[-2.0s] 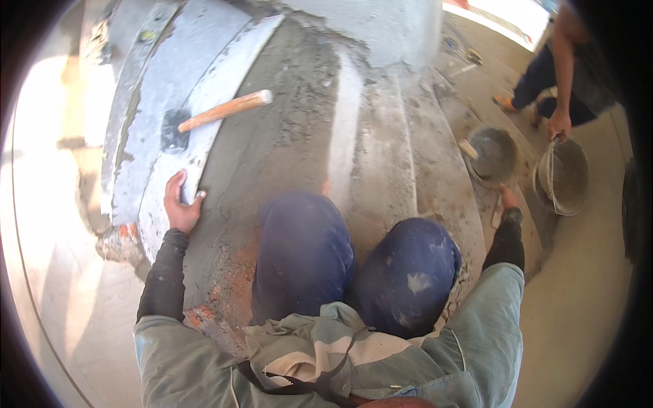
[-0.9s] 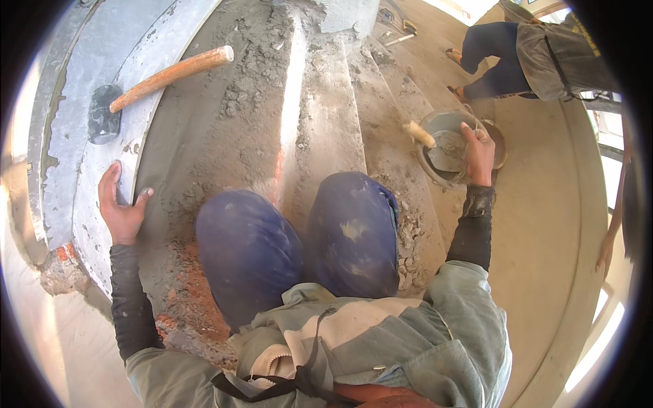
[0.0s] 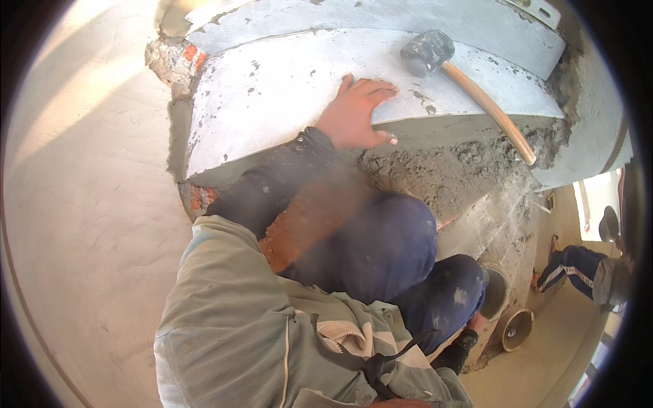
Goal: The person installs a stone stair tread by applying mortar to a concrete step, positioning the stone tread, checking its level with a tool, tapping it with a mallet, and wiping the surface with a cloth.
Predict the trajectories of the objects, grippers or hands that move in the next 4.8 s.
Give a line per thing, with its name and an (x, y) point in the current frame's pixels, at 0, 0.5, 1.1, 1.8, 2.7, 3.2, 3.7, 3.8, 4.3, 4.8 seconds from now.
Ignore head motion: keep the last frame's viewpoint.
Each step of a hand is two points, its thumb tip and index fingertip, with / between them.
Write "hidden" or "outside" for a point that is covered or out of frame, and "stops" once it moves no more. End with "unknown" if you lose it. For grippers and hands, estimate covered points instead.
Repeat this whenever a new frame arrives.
steel trowel with wooden handle: hidden hidden hidden (474, 312) (219, 46) (218, 52) (208, 49) (209, 56) (210, 55) (205, 62)
left hand: (391, 141)/(395, 94) (397, 142)/(401, 95) (391, 144)/(396, 96) (355, 116)/(352, 92) (261, 66)/(259, 71) (256, 61)/(256, 64) (257, 62)/(257, 64) (259, 63)/(258, 64) (258, 60)/(260, 61) (259, 59)/(253, 58)
right hand: (475, 309)/(485, 317) (473, 309)/(475, 313) (477, 307)/(479, 308) (455, 338)/(449, 344) (243, 49)/(262, 50) (208, 46)/(226, 38) (203, 44)/(217, 47) (206, 53)/(220, 52) (203, 54)/(216, 48) (199, 65)/(208, 68)

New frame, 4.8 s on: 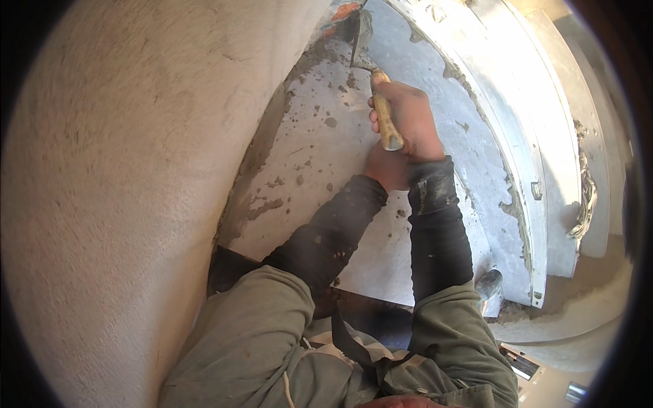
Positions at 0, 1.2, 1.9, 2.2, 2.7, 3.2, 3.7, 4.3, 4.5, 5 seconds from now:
steel trowel with wooden handle: (365, 65) (335, 58) (400, 81) (386, 64) (390, 89) (404, 62) (389, 63) (408, 95) (409, 57) (389, 66)
left hand: (423, 164)/(415, 146) (430, 178)/(421, 166) (430, 178)/(423, 169) (430, 177)/(422, 168) (431, 179)/(424, 170) stops
right hand: (377, 81)/(372, 93) (334, 62)/(325, 71) (418, 100)/(421, 98) (414, 80)/(404, 83) (412, 103)/(412, 104) (421, 89)/(427, 70) (418, 85)/(406, 79) (434, 112)/(429, 102) (436, 83)/(438, 68) (416, 86)/(405, 75)

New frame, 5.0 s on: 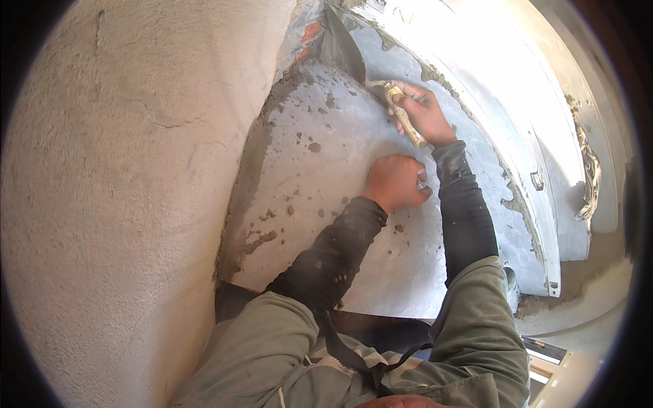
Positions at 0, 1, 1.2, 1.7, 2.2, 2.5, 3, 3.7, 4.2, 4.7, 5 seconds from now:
steel trowel with wooden handle: (366, 80) (377, 82) (375, 75) (375, 90) (350, 85) (356, 74) (359, 113) (309, 130) (313, 121) (310, 134) (315, 117)
left hand: (425, 191)/(418, 183) (427, 190)/(420, 182) (426, 189)/(418, 181) (425, 192)/(417, 183) (422, 190)/(416, 182) (424, 192)/(417, 183) (440, 156)/(430, 121) (455, 171)/(448, 134) (456, 170)/(454, 133) (455, 167)/(452, 130) (451, 169)/(449, 133)
right hand: (396, 96)/(384, 85) (406, 98)/(404, 90) (403, 98)/(406, 82) (406, 104)/(395, 108) (377, 90)/(373, 103) (394, 86)/(381, 94) (415, 122)/(405, 105) (326, 93)/(315, 88) (340, 82)/(325, 79) (335, 90)/(321, 86) (345, 81)/(332, 75)

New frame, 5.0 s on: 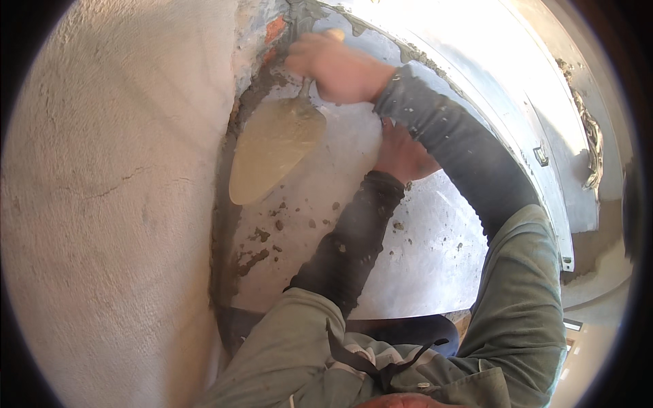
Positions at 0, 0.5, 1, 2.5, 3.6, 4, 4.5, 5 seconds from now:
steel trowel with wooden handle: (291, 122) (294, 147) (285, 130) (353, 172) (432, 250) (436, 232) (426, 234) (430, 247)
left hand: (447, 156)/(440, 116) (446, 147)/(443, 114) (449, 149)/(442, 117) (423, 140)/(411, 104) (429, 123)/(387, 84) (428, 115)/(383, 75) (425, 108)/(386, 69) (427, 103)/(388, 63)
right hand: (317, 78)/(302, 75) (316, 91)/(301, 92) (310, 84)/(294, 79) (386, 132)/(378, 121) (451, 207)/(448, 201) (450, 201)/(451, 192) (441, 194)/(439, 189) (450, 181)/(445, 176)

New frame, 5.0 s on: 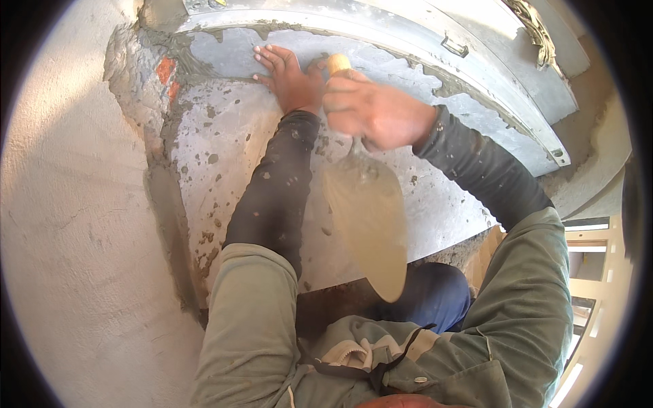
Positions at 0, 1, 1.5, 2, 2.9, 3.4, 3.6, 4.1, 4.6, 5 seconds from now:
steel trowel with wooden handle: (362, 189) (403, 212) (482, 177) (422, 104) (519, 159) (527, 194) (517, 180) (529, 183) (517, 163) (532, 254)
long aluminium spirit level: (413, 33) (413, 33) (413, 33) (413, 33) (413, 33) (413, 33) (413, 33) (413, 34) (403, 33) (393, 34)
left hand: (320, 58)/(267, 44) (305, 60)/(254, 48) (301, 59)/(252, 47) (296, 64)/(258, 48) (277, 62)/(237, 51) (366, 58)/(362, 39) (483, 107)/(502, 92) (489, 71)/(492, 60) (490, 73)/(500, 59) (439, 203)/(450, 180)
right hand: (354, 115)/(341, 113) (423, 168)/(423, 160) (487, 218)/(493, 205) (449, 130)/(448, 119) (530, 183)/(530, 175) (535, 220)/(537, 210) (527, 206)/(529, 196) (531, 209)/(535, 201) (521, 190)/(523, 181) (520, 272)/(525, 268)

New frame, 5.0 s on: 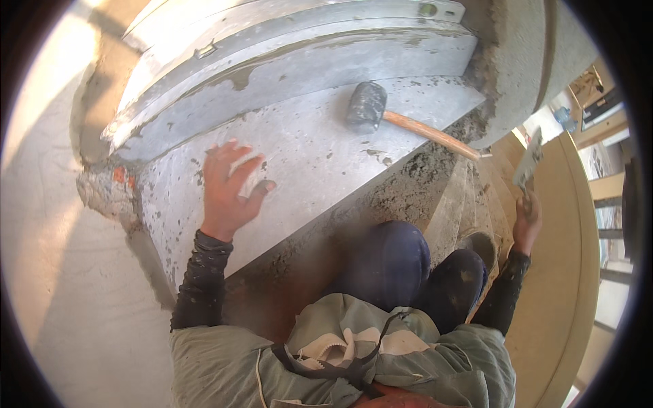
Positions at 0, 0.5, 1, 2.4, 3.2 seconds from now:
steel trowel with wooden handle: (527, 171) (528, 231) (483, 264) hidden hidden
dirty grey-beige cloth: outside outside outside outside (85, 235)
left hand: (269, 183)/(260, 159) (233, 188)/(216, 172) (202, 181)/(195, 169) (228, 182)/(208, 167) (209, 202)/(199, 159)
right hand: (518, 201)/(524, 192) (519, 263)/(528, 257) (480, 282)/(479, 286) outside (106, 175)/(75, 172)

